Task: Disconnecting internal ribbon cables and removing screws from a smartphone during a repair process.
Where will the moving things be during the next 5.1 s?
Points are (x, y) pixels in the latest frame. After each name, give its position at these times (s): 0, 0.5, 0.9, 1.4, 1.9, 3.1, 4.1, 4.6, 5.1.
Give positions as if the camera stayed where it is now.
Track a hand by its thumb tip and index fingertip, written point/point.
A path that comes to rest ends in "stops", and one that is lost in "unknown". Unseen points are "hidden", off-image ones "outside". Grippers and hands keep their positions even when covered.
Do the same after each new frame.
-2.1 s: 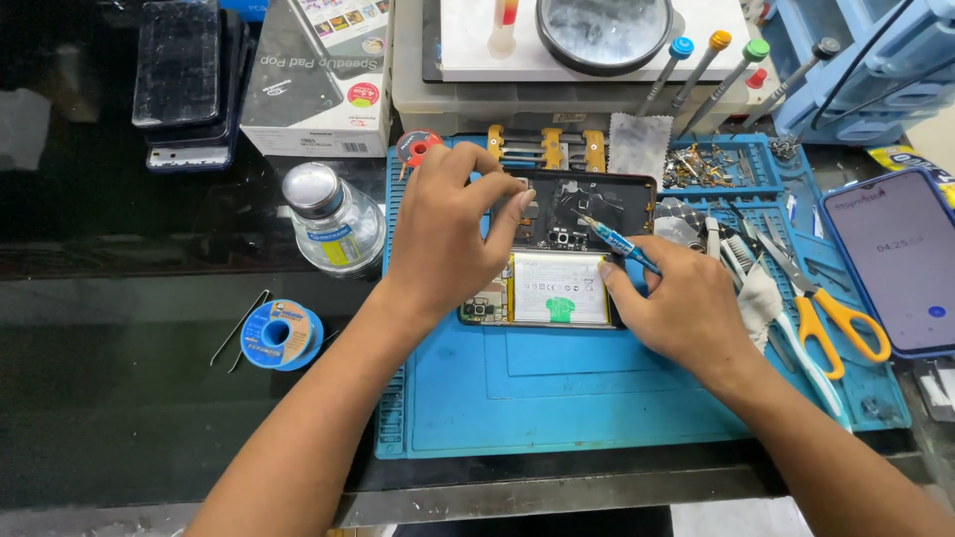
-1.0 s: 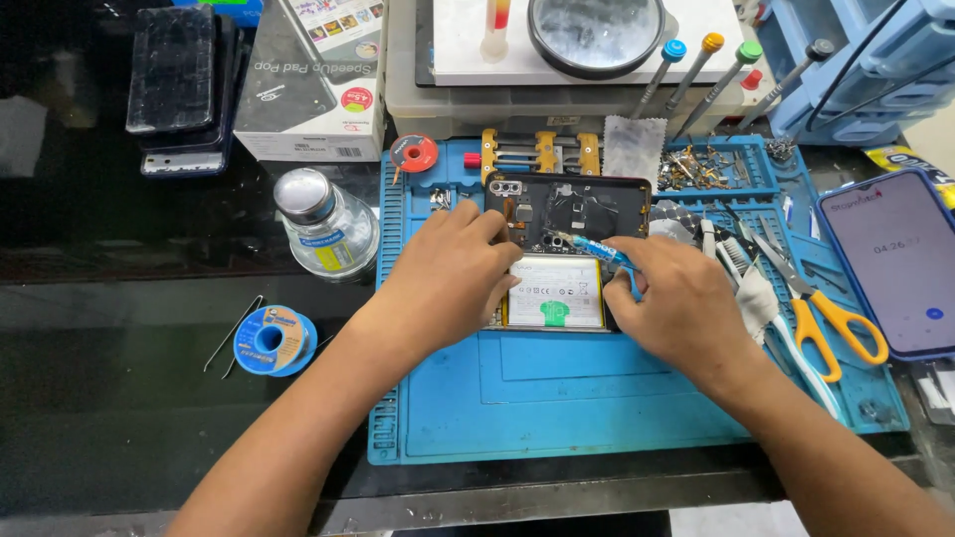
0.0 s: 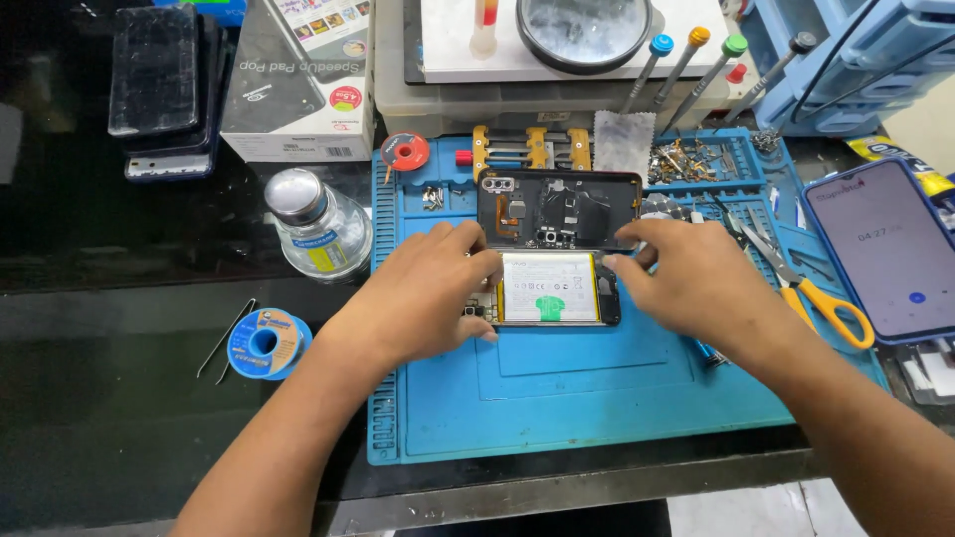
left hand: (483, 335)/(484, 288) (481, 335)/(486, 288) (481, 335)/(488, 284) (486, 340)/(483, 292) (486, 340)/(483, 292) (482, 335)/(482, 287) (482, 335)/(485, 287) (546, 339)/(534, 267) (562, 343)/(566, 281)
right hand: (624, 260)/(624, 238) (607, 253)/(615, 263) (605, 269)/(602, 251) (646, 250)/(608, 261) (645, 260)/(601, 269) (633, 246)/(590, 275) (602, 279)/(591, 268) (642, 267)/(619, 260) (638, 244)/(612, 265)

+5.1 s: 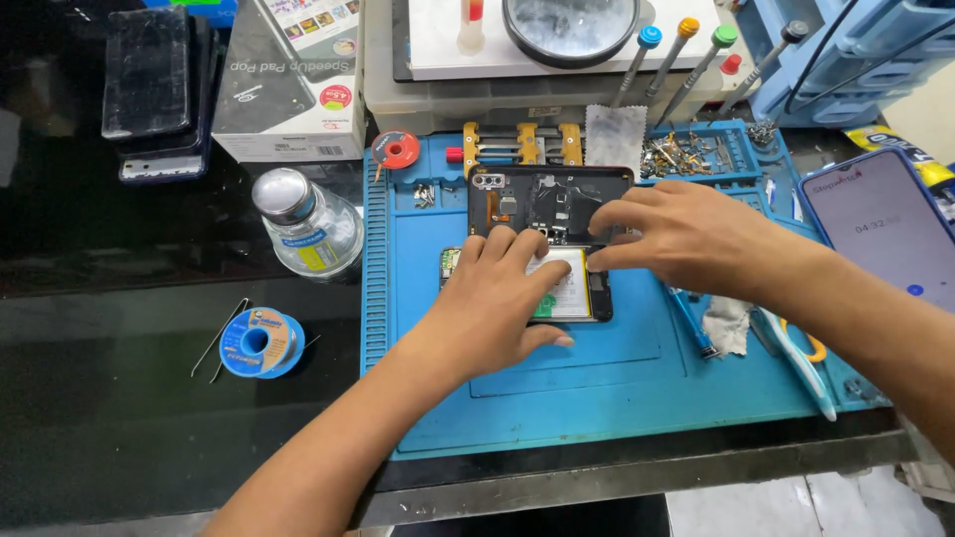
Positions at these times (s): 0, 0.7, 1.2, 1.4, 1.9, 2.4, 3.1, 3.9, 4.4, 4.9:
small black speaker cover: (600, 289) (603, 299) (604, 300) (605, 300) (613, 295) (632, 294) (646, 311) (635, 313) stops
left hand: (555, 339)/(558, 276) (557, 331)/(578, 300) (564, 330)/(585, 305) (565, 327)/(592, 301) (566, 330)/(595, 301) (560, 333)/(580, 297) (509, 287)/(515, 246) (470, 338)/(460, 245) stops
right hand: (631, 238)/(605, 260) (612, 243)/(578, 272) (637, 251)/(589, 281) (635, 260)/(597, 277) (643, 250)/(609, 270) (650, 265)/(621, 270) (657, 304)/(643, 306) (646, 250)/(638, 236) (635, 245)/(609, 239) (638, 246)/(612, 245)

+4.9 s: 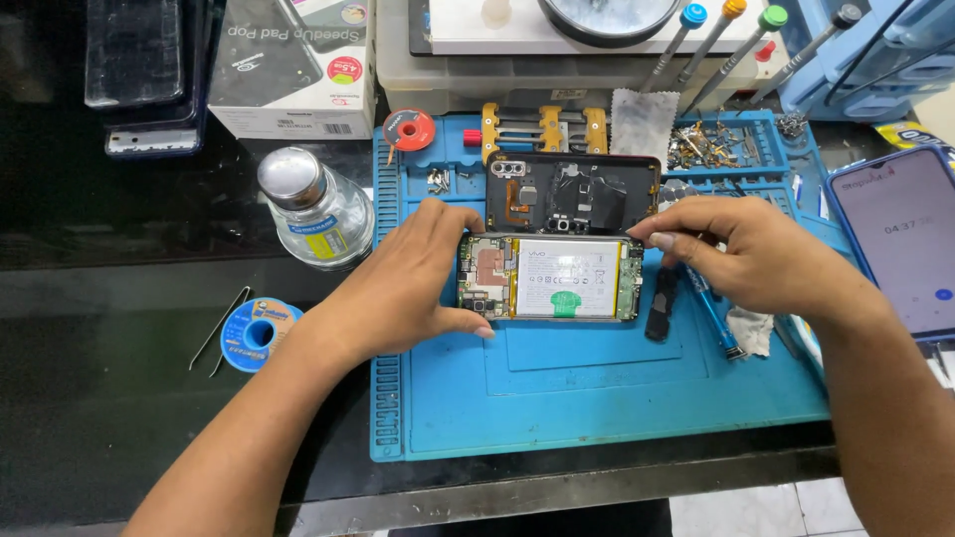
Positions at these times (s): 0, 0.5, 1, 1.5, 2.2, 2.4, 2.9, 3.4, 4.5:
opened smartphone with white battery: (549, 277) (547, 279) (548, 288) (549, 293) (546, 296) (547, 297) stops
left hand: (486, 338)/(478, 238) (485, 339)/(477, 239) (487, 341)/(474, 246) (494, 350)/(480, 254) (498, 350)/(479, 256) (498, 351)/(479, 257) (494, 350)/(478, 253) (488, 346)/(476, 253) (491, 347)/(467, 266)
right hand: (664, 242)/(634, 238) (660, 242)/(626, 238) (654, 253)/(625, 246) (656, 256)/(625, 249) (557, 255)/(528, 266) (535, 262)/(520, 265) (539, 257)/(506, 277) (528, 254)/(487, 292) (518, 256)/(506, 284)

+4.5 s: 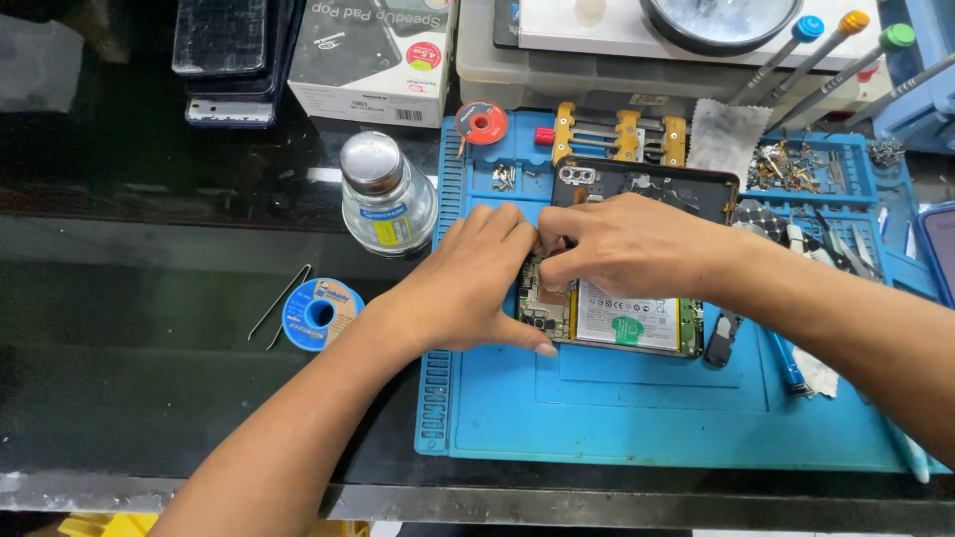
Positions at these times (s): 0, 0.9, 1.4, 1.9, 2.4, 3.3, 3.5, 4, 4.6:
right hand: (577, 262)/(562, 290) (590, 254)/(574, 286) (580, 258)/(563, 289) (577, 258)/(568, 290) (574, 259)/(567, 288) (635, 283)/(618, 250) (631, 360)/(639, 309) (666, 332)/(630, 307) (658, 316)/(631, 304)

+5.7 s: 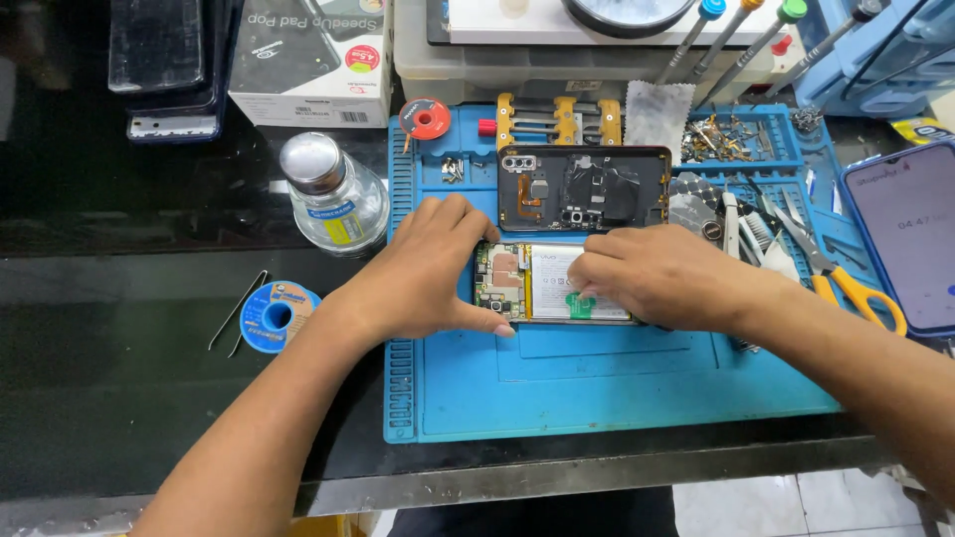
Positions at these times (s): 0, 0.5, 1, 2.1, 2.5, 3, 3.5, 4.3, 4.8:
left hand: (504, 337)/(489, 243) (507, 338)/(491, 242) (519, 305)/(516, 250) (569, 299)/(573, 297) (553, 295)/(564, 297) (549, 297)/(558, 298) (540, 304)/(565, 302) (541, 300)/(564, 297) (542, 288)/(556, 290)
right hand: (588, 290)/(592, 285) (597, 286)/(590, 282) (618, 283)/(589, 291) (592, 236)/(581, 216) (616, 252)/(602, 244) (583, 291)/(588, 279) (580, 287)/(600, 286) (587, 288)/(599, 284) (586, 294)/(587, 289)

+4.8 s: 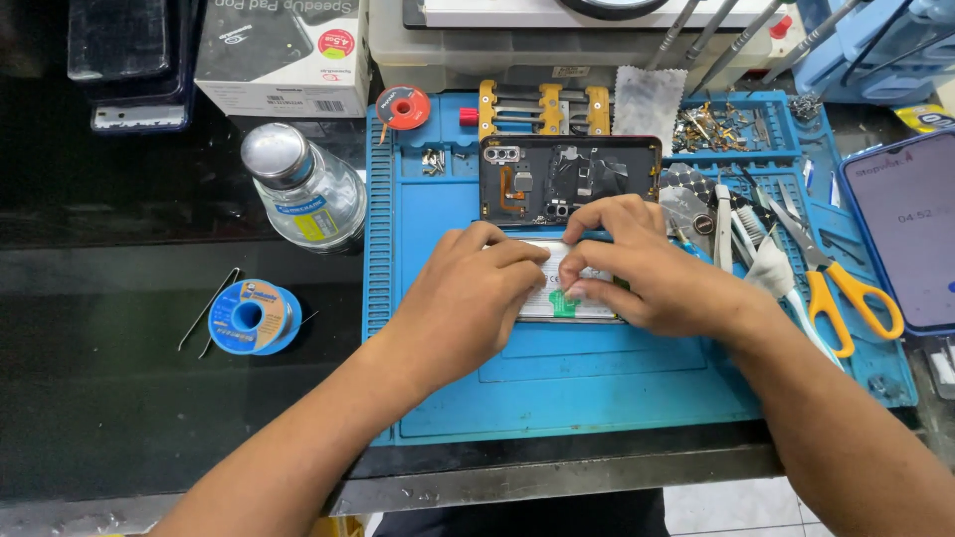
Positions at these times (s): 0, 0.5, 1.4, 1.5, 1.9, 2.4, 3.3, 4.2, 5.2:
left hand: (523, 286)/(538, 288) (517, 298)/(535, 298) (521, 300)/(547, 295) (520, 308)/(556, 298) (546, 331)/(559, 301) (533, 325)/(559, 299) (531, 323)/(555, 304) (524, 324)/(551, 305) (532, 321)/(556, 306)
right hand: (570, 291)/(572, 286) (567, 301)/(559, 289) (574, 282)/(594, 278) (574, 280)/(596, 279) (595, 266)/(606, 268) (575, 285)/(571, 285) (589, 245)/(588, 256) (645, 182)/(632, 198) unknown

